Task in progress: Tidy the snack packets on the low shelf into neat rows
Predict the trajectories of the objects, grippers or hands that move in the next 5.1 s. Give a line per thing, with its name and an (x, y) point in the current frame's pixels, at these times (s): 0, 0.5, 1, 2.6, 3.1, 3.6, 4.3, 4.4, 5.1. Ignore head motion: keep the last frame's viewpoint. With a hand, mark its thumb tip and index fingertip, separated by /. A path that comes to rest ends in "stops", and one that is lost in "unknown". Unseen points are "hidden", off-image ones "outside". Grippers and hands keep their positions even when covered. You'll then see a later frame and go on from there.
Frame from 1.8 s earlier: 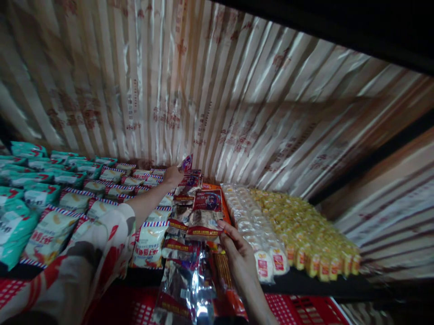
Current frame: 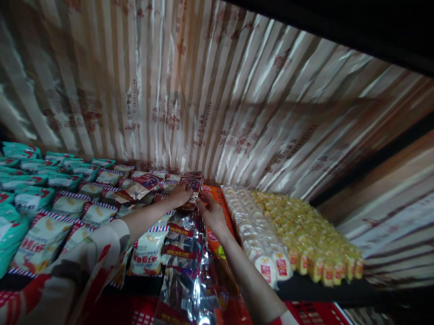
maroon and silver snack packet: (191, 192) (193, 189) (195, 188) (194, 190) (194, 191) (193, 196) (190, 207) (191, 208) (192, 212)
right hand: (198, 199)/(197, 194) (202, 191)/(201, 188) (206, 193)/(207, 180) (208, 186)/(204, 183) (187, 184)/(183, 186) unknown

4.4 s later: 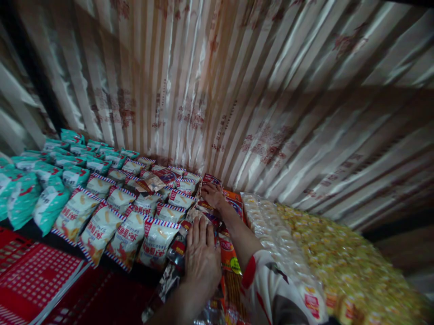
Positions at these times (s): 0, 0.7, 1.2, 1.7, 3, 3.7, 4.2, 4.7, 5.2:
left hand: (217, 244)/(210, 224) (217, 248)/(209, 225) (209, 240)/(205, 222) (217, 240)/(205, 219) (210, 243)/(205, 225) (216, 241)/(209, 224) (207, 237)/(204, 220) (208, 238)/(204, 221) (208, 222)/(208, 199)

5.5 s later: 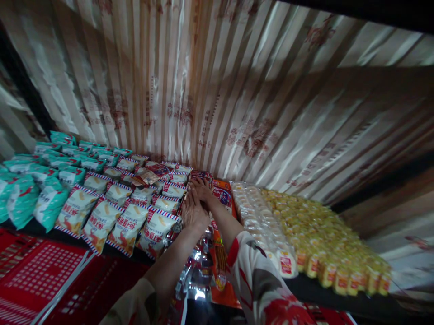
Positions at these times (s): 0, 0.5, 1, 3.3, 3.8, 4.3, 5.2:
maroon and silver snack packet: hidden hidden (200, 193) (211, 193) (212, 195) (206, 195) (199, 194)
left hand: (201, 208)/(194, 188) (198, 208)/(195, 192) (206, 211)/(200, 193) (211, 207)/(206, 201) (192, 205)/(197, 194) (189, 199)/(195, 195) (194, 211)/(195, 207)
right hand: (192, 187)/(190, 182) (193, 188)/(190, 183) (203, 179)/(199, 174) (222, 191)/(216, 189) (219, 192)/(219, 194) unknown

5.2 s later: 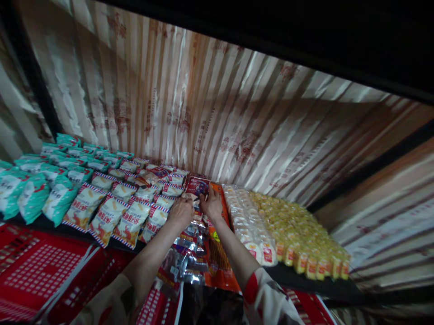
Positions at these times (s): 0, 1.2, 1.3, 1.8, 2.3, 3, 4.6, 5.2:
maroon and silver snack packet: (152, 176) (152, 176) (152, 176) (154, 174) (157, 176) (155, 180) (207, 239) (202, 234)
left hand: (192, 208)/(192, 205) (195, 210)/(197, 203) (190, 204)/(194, 199) (157, 188)/(154, 177) (158, 188)/(155, 179) (153, 175)/(152, 177) (188, 248)/(190, 227) (198, 261)/(196, 233)
right hand: (203, 194)/(208, 186) (203, 198)/(202, 194) (204, 197)/(203, 193) (208, 196)/(205, 192) (210, 198)/(206, 193) (210, 200)/(206, 195) (218, 235)/(229, 218) (205, 237)/(210, 220)

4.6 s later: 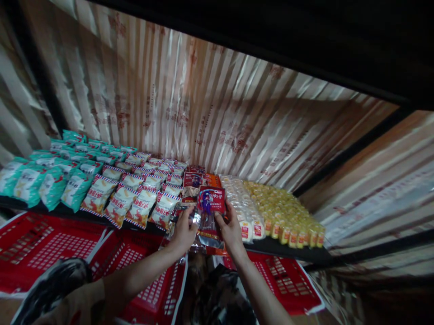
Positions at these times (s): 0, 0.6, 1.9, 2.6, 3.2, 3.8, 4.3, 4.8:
maroon and silver snack packet: (209, 215) (205, 208) (192, 188) stops
left hand: (193, 224)/(194, 208) (203, 229)/(200, 212) (186, 226)/(189, 208) (185, 226)/(189, 210) (184, 221)/(189, 209) stops
right hand: (218, 212)/(227, 200) (208, 212)/(211, 201) (198, 186)/(200, 185) (197, 187)/(203, 185) unknown

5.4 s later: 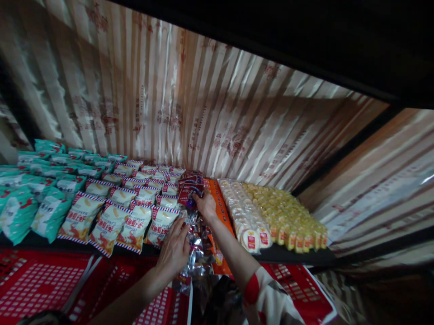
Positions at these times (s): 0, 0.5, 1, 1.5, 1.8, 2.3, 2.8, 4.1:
maroon and silver snack packet: hidden (198, 190) (212, 211) (207, 210) (195, 200) (190, 195) (201, 194) (196, 190)
maroon and silver snack packet: (191, 197) (201, 201) (215, 228) (222, 232) (230, 225) (222, 231) stops
left hand: (184, 238)/(190, 226) (183, 233)/(189, 221) (205, 214)/(209, 213) (209, 217)/(208, 216) (193, 209)/(191, 204) (192, 198)/(188, 198) (201, 197)/(199, 191) (192, 198)/(195, 194)
right hand: (195, 194)/(200, 189) (207, 192)/(209, 189) (219, 213)/(219, 209) (227, 220)/(228, 219) (236, 215)/(237, 209) (222, 210)/(221, 201) (209, 193)/(208, 185) (206, 191)/(206, 189)

